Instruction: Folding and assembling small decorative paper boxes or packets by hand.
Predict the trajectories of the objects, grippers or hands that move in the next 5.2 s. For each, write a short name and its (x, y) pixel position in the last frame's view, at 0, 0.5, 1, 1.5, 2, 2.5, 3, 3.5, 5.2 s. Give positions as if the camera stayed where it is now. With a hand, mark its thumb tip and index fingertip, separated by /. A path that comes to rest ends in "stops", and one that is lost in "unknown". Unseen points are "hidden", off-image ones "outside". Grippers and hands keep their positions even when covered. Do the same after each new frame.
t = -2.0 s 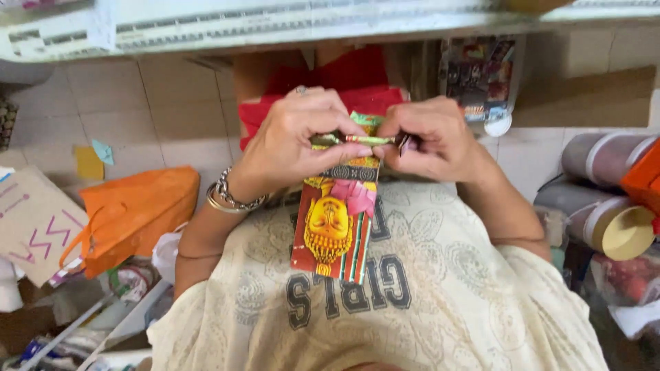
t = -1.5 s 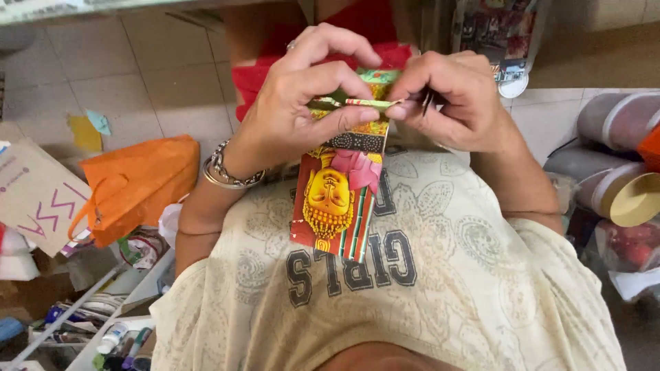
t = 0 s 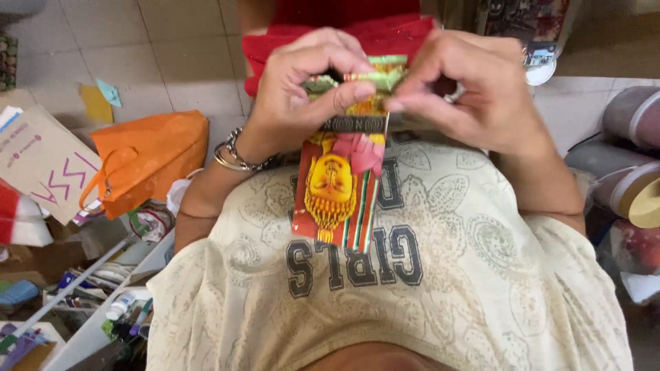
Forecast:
colorful Buddha-print paper box: (344, 153) (350, 162) (346, 160) (343, 153) (343, 153) (344, 154) (343, 152) (345, 154) outside
small folded sandpaper piece: (445, 89) hidden hidden hidden hidden (365, 77) (458, 59) (434, 14) hidden
left hand: (372, 90)/(371, 80) (372, 93)/(369, 83) (376, 107)/(374, 95) (371, 99)/(371, 88) (368, 96)/(367, 83) (367, 94)/(361, 81) (358, 85)/(359, 69) (357, 84)/(362, 41) (340, 38)/(352, 12)
right hand: (392, 102)/(414, 90) (432, 45)/(443, 52) (424, 44)/(442, 41) (412, 42)/(433, 52) (418, 32)/(452, 18) (383, 92)/(381, 74) (487, 58)/(469, 56) (457, 26)/(453, 32) outside

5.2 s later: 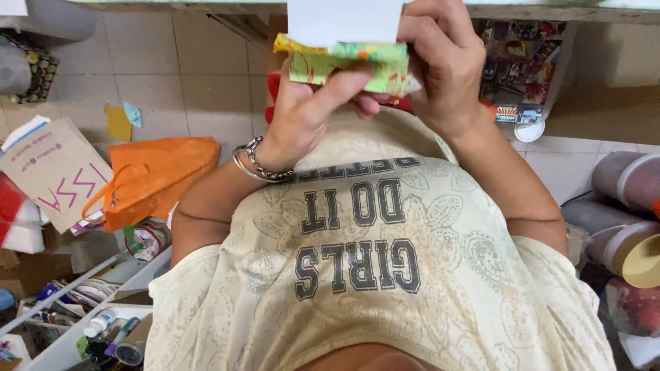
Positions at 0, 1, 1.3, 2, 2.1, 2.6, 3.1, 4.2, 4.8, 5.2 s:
colorful Buddha-print paper box: (343, 43) (341, 68) (342, 51) (326, 43) (328, 41) (331, 45) (327, 41) (335, 55) (328, 34) (336, 36)
small folded sandpaper piece: hidden hidden hidden (443, 43) hidden hidden hidden (407, 34) (400, 67) (393, 57)
left hand: (365, 78)/(375, 60) (356, 103)/(362, 87) (360, 88)/(366, 64) (359, 75)/(358, 49) (357, 81)/(358, 65) (356, 80)/(360, 60) (353, 71)/(358, 50) (354, 83)/(362, 69) (355, 71)/(365, 63) (361, 68)/(367, 56)
right hand: (377, 43)/(390, 26) (413, 53)/(421, 51) (413, 71)/(433, 65) (409, 48)/(430, 48) (415, 54)/(440, 57) (412, 54)/(433, 53) unknown

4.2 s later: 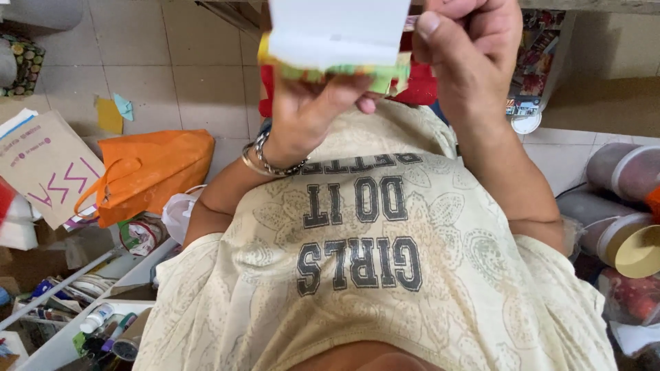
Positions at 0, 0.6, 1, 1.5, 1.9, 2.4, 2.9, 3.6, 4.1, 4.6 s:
colorful Buddha-print paper box: (336, 43) (329, 21) (337, 23) (323, 19) (335, 19) (333, 2) (373, 23) (352, 49) (354, 75) (350, 91)
small folded sandpaper piece: (411, 22) (405, 57) (398, 46) (415, 32) (406, 52) (482, 7) (456, 14) (424, 23) (450, 13) (418, 67)
left hand: (356, 73)/(364, 59) (357, 61)/(367, 53) (363, 57)/(369, 45) (348, 60)/(357, 45) (359, 60)/(367, 43) (348, 31)/(358, 32) (305, 15)/(359, 5) (367, 33)/(357, 8) (374, 68)/(372, 44) (370, 88)/(366, 64)
right hand: (421, 29)/(447, 24) (417, 42)/(452, 43) (412, 36)/(443, 35) (429, 26)/(455, 25) (419, 37)/(452, 38) (500, 9)/outside (411, 19)/(408, 22) (443, 21)/(450, 13) (462, 13)/(467, 17) (428, 64)/(443, 63)

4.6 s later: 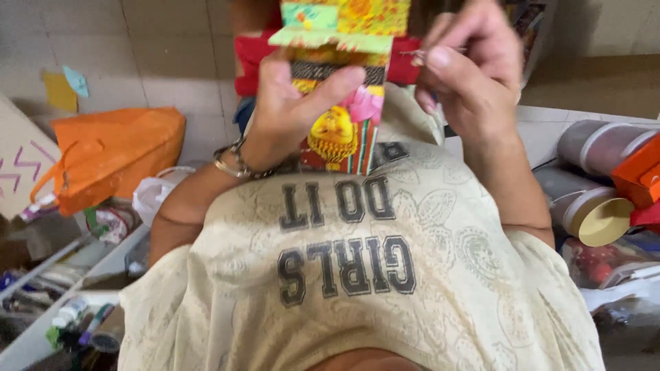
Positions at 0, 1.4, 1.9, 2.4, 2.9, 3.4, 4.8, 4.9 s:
colorful Buddha-print paper box: (340, 82) (341, 93) (342, 99) (339, 95) (333, 96) (327, 92) (354, 4) (362, 43)
small folded sandpaper piece: (417, 56) (377, 99) (385, 104) (381, 98) (371, 107) (369, 116) (443, 5) (439, 8)
left hand: (362, 80)/(357, 52) (365, 108)/(353, 96) (368, 110)/(362, 92) (365, 105)/(361, 92) (358, 98)/(349, 97) (353, 85)/(343, 72) (365, 30)/outside (370, 34)/outside
right hand: (428, 53)/(444, 51) (391, 87)/(411, 86) (397, 89)/(411, 89) (390, 83)/(406, 87) (380, 95)/(400, 95) (377, 102)/(400, 100) outside/(467, 13) outside/(456, 27)

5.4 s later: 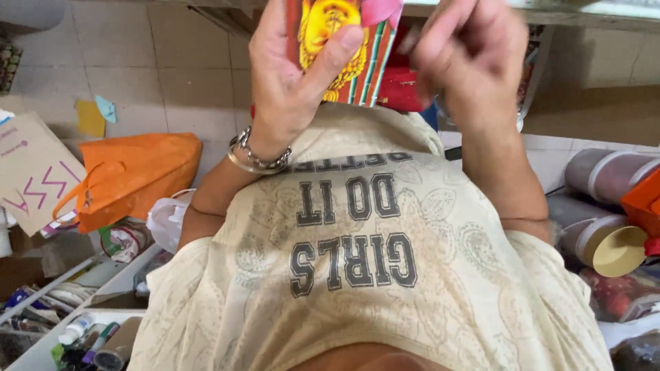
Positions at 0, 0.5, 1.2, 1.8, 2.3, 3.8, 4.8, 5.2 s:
colorful Buddha-print paper box: (345, 43) (337, 41) (333, 51) (334, 56) (321, 36) (326, 54) (314, 19) (315, 23)
small folded sandpaper piece: (408, 42) (406, 21) (359, 89) (356, 80) (392, 29) (390, 71) (371, 43) (380, 16)
left hand: (356, 33)/outside (346, 32)/(327, 1) (329, 24)/outside (329, 24)/outside (326, 18)/outside (319, 24)/outside (320, 5)/outside (321, 5)/outside
right hand: (421, 24)/(433, 34) (409, 28)/(424, 42) (372, 73)/(393, 75) (371, 71)/(393, 73) (395, 35)/(405, 40) (396, 65)/(407, 64) (379, 42)/(368, 38) (386, 23)/(394, 36)

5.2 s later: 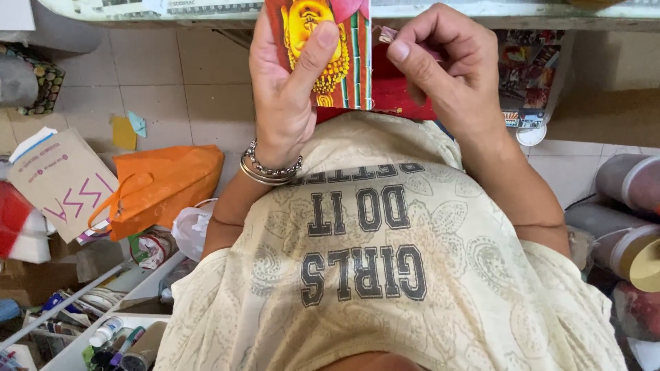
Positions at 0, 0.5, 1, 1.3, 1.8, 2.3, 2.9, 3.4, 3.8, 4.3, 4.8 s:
colorful Buddha-print paper box: (325, 46) (334, 58) (332, 31) (328, 14) (324, 49) (317, 44) (316, 42) (313, 49) (316, 55) (306, 51) (302, 45)
small folded sandpaper piece: (388, 36) (375, 73) (364, 76) (370, 33) (351, 69) hidden hidden (385, 69) (373, 72) (358, 75) (368, 28)
left hand: (331, 30)/outside (330, 32)/(318, 3) (344, 31)/outside (340, 56)/(317, 2) (343, 31)/(335, 15) (337, 34)/(321, 8) (327, 30)/(313, 2) (329, 38)/outside (323, 36)/(308, 6) (319, 32)/(306, 8) (317, 29)/(305, 2)
right hand: (393, 43)/(402, 54) (386, 66)/(399, 59) (375, 68)/(395, 64) (381, 23)/(395, 36) (364, 61)/(379, 70) (376, 47)/(389, 58) (357, 72)/(371, 79) (386, 57)/(395, 65) (357, 77)/(359, 69) (369, 72)/(353, 76) (372, 54)/(368, 52)

